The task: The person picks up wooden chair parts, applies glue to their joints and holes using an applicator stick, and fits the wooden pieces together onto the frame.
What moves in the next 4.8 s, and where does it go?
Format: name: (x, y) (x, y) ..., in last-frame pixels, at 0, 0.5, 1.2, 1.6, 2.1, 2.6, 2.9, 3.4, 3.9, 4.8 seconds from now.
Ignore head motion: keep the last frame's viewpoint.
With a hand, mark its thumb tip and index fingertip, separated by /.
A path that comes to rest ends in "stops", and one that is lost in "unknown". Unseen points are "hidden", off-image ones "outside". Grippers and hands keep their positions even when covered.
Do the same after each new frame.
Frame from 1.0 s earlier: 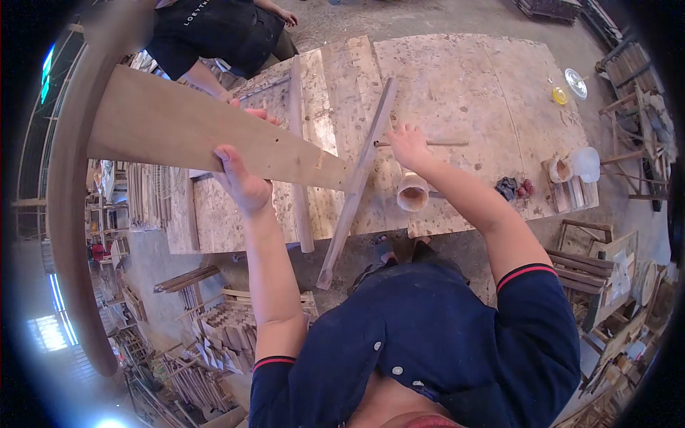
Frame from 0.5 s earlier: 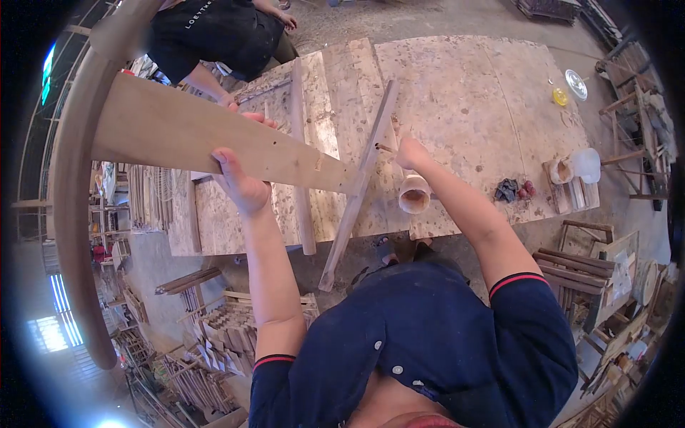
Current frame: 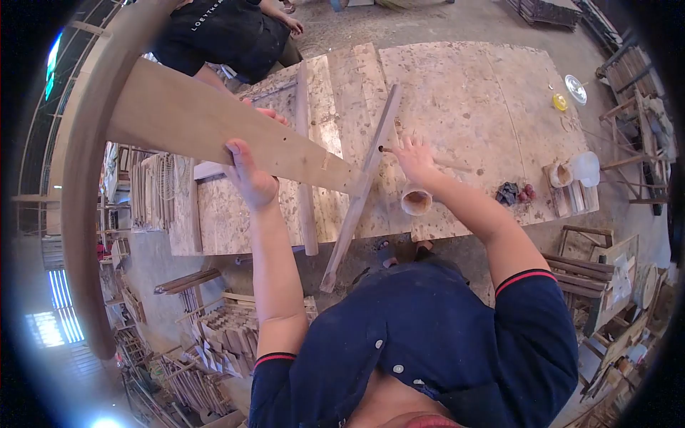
wooden chair side assembly (tapered plank with two rails): (227, 131) (229, 122) (249, 61) (254, 60) (259, 59) (258, 59) (260, 52) (262, 48) (212, 76) (241, 110)
thin wooden glue applicator stick: (426, 159) (449, 154) (499, 241) (477, 215) (465, 224) (461, 223) (461, 220) (465, 217) (464, 208) (461, 213)
left hand: (226, 145)/(242, 104) (198, 130)/(222, 98) (230, 31)/(227, 32) (249, 27)/(238, 27) (251, 28)/(241, 26) (254, 28)/(237, 28) (263, 27)/(247, 28) (261, 21)/(244, 19) (189, 12)/(191, 20) outside
right hand: (403, 159)/(399, 149) (453, 155)/(454, 154) (502, 237)/(499, 237) (481, 221)/(479, 221) (469, 230)/(467, 230) (465, 228)/(464, 229) (465, 225)/(464, 224) (469, 222)/(468, 223) (469, 215)/(467, 215) (466, 219)/(467, 216)

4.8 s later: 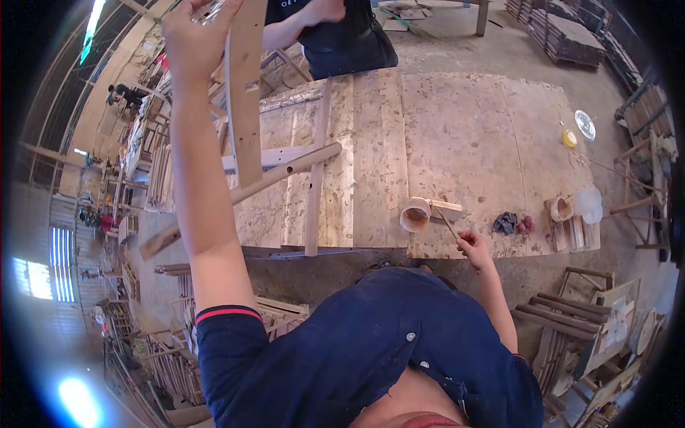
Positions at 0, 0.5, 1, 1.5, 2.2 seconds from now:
thin wooden glue applicator stick: (455, 233) (464, 221) (458, 223) (471, 219) (468, 240)
left hand: outside (405, 271)/(384, 249) (399, 326)/(382, 308) outside (382, 421)/(360, 425)
right hand: (459, 239)/(460, 237) (463, 225)/(465, 218) (457, 224)/(457, 217) (456, 214)/(461, 208) (454, 226)/(455, 228)

